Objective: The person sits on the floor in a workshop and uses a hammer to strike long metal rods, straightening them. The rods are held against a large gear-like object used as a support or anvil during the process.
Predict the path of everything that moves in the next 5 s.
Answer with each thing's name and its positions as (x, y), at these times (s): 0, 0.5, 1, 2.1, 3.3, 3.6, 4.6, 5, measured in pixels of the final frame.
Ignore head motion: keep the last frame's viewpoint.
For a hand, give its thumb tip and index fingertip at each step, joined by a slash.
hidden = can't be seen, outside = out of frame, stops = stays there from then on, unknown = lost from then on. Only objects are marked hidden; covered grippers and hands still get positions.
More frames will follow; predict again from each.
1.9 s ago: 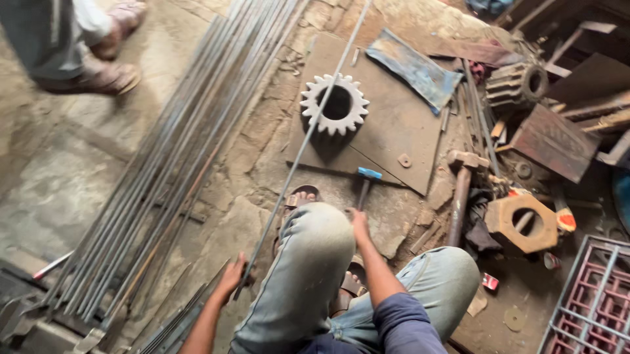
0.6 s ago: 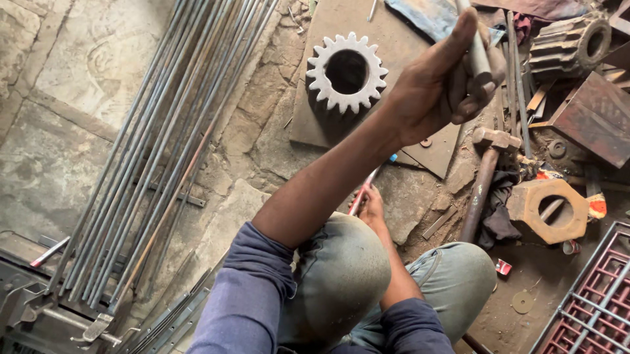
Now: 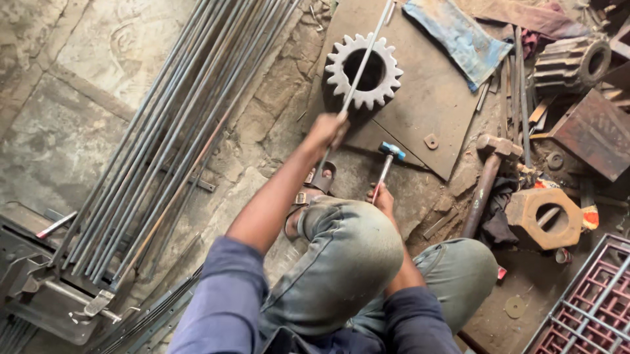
long steel rod: (360, 71) (320, 115) (324, 116) hidden (452, 157) (453, 169) stops
blue-headed hammer: (386, 169) (452, 60) (390, 73) hidden (388, 148) stops
left hand: (348, 114)/(344, 132) (265, 224)/(265, 227) (261, 240)/(262, 241) unknown
right hand: (383, 178)/(371, 181) (423, 105)/(422, 93) (384, 107)/(390, 100) (378, 156)/(377, 153) (394, 170)/(393, 172) (394, 173)/(394, 176) (394, 176)/(392, 179) (388, 174)/(385, 175)

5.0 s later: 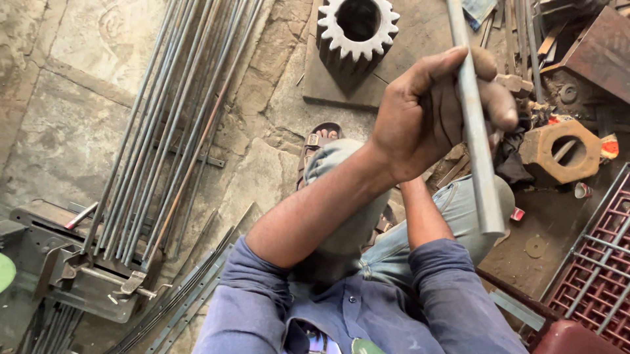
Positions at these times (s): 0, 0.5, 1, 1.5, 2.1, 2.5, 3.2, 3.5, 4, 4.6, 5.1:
long steel rod: (471, 108) (476, 93) (316, 100) (309, 95) (301, 106) (414, 102) (464, 106) (442, 105) (316, 99) (319, 77) (331, 45)
blue-headed hammer: (391, 114) (391, 117) (394, 107) (388, 1) (387, 85) (390, 106) (389, 106) (389, 107) (388, 123) (389, 120) (424, 18)
left hand: (448, 53)/(483, 80) (463, 45)/(477, 100) (299, 158)/(299, 163) (275, 198)/(271, 200) (276, 189)/(278, 188) (410, 123)/(430, 135) (449, 83)/(472, 111) (423, 104)/(444, 122) (284, 200)/(288, 209) (308, 120)/(303, 116) (311, 99)/(313, 97)
right hand: (396, 139)/(392, 141) (382, 135)/(376, 137) (391, 123)/(385, 123) (378, 31)/(384, 17) (385, 120)/(387, 121) (388, 141)/(389, 142) (388, 139)/(388, 140) (376, 144)/(376, 144) (370, 151)/(371, 151) (382, 130)/(377, 136) (410, 61)/(405, 61)

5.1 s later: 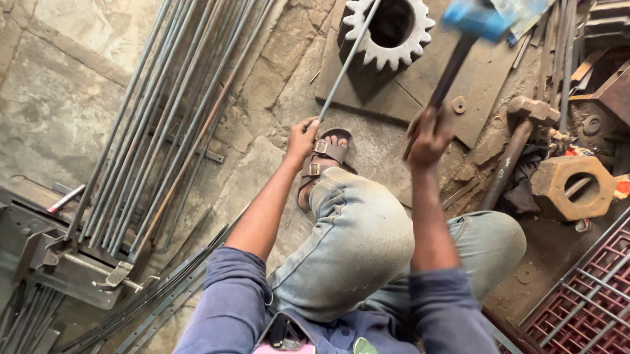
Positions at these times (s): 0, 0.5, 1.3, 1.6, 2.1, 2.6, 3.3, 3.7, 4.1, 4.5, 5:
long steel rod: (345, 67) (342, 65) (356, 135) (378, 158) (427, 187) (451, 181) (472, 137) (465, 138) (466, 154) (458, 153) (461, 158)
blue-headed hammer: (454, 65) (412, 39) (387, 130) (391, 127) (402, 137) (403, 135) (396, 158) (398, 155) (396, 155) stops
left hand: (317, 121)/(320, 119) (312, 128)/(314, 126) (375, 84)/(387, 75) (400, 97)/(419, 73) (442, 111)/(462, 87) (473, 82)/(486, 86) (476, 104)/(490, 91) (468, 118)/(483, 92) (473, 120)/(487, 88) (469, 119)/(487, 83) (465, 131)/(486, 86)
right hand: (431, 108)/(425, 106) (393, 76)/(396, 73) (377, 160)/(373, 163) (390, 154)/(381, 157) (401, 155)/(386, 155) (407, 160)/(388, 157) (416, 155)/(390, 147) stops

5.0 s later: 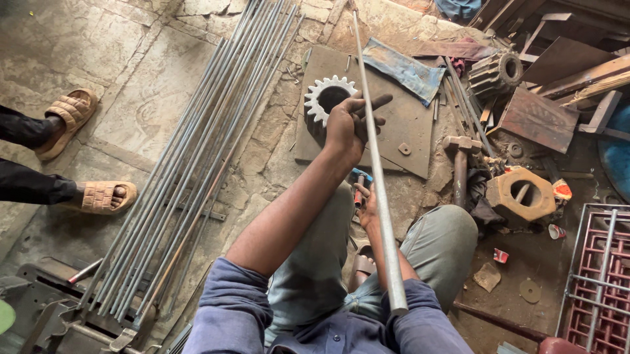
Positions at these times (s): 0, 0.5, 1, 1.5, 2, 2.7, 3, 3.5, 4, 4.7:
long steel rod: (371, 130) (372, 130) (374, 130) (396, 154) (394, 154) (362, 138) (321, 131) (297, 155) (299, 164) (287, 196)
blue-headed hammer: (359, 187) (358, 185) (365, 184) hidden hidden (369, 183) (360, 183) (355, 189) (355, 197) (368, 94)
left hand: (359, 105)/(367, 88) (360, 101)/(376, 94) (363, 100)/(377, 96) (372, 91)/(380, 103) (356, 83)/(371, 91) (342, 87)/(363, 90) (321, 96)/(339, 107) (280, 198)/(286, 202) (269, 239)/(271, 243) (225, 322)/(224, 327)
right hand: (374, 182)/(354, 183) (375, 180)/(352, 182) (374, 181)/(352, 181) (375, 180)/(350, 180) (375, 181)/(353, 179) (375, 186)/(353, 188) (367, 187)/(352, 184) (352, 197)/(359, 188) (349, 207)/(347, 209) (360, 112)/(363, 99)

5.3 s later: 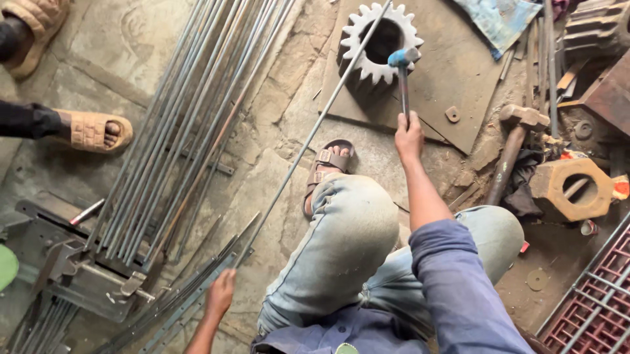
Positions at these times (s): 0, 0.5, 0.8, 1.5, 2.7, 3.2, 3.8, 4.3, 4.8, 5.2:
long steel rod: (311, 135) (342, 92) (391, 61) (554, 6) (365, 55) (366, 64) (361, 55) (372, 43) (370, 44) (365, 54)
blue-headed hammer: (404, 84) (398, 91) (398, 96) (394, 83) (397, 95) (400, 95) (397, 98) (397, 80) (391, 63) (390, 91)
left hand: (236, 267)/(234, 267) (319, 156)/(323, 155) (383, 93)/(390, 95) (543, 25)/(569, 47) (322, 154)/(328, 158) (319, 162)/(315, 170) (314, 150)/(307, 154) (352, 94)/(342, 103) (351, 94)/(343, 102) (331, 135)/(326, 138)
right hand: (401, 112)/(405, 111) (401, 125)/(405, 121) (402, 127)/(407, 123) (391, 134)/(405, 120) (398, 130)/(403, 125) (399, 127)/(405, 122) (398, 131)/(405, 125) (402, 116)/(394, 124) (391, 94)/(392, 99) (392, 124)/(396, 130)

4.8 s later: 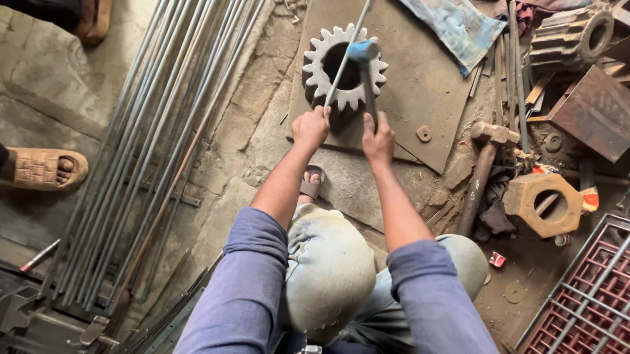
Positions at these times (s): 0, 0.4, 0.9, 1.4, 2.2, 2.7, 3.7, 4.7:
long steel rod: (346, 56) (341, 68) (367, 75) (509, 69) (394, 75) (321, 78) (314, 81) (492, 70)
blue-headed hammer: (367, 79) (368, 105) (365, 113) (360, 101) (371, 91) (381, 82) (380, 117) (369, 151)
left hand: (328, 108)/(321, 116) (309, 153)/(305, 155) (329, 177)/(337, 181) (499, 124)/(511, 141) (388, 89)/(404, 110) (272, 178)/(276, 186) (265, 184)/(265, 186) (473, 12)/(503, 39)
right hand: (368, 112)/(370, 115) (371, 140)/(376, 145) (369, 146)/(375, 148) (364, 154)/(374, 147) (369, 147)/(376, 147) (381, 130)/(374, 130) (382, 153)/(381, 159) (368, 172)/(369, 178)

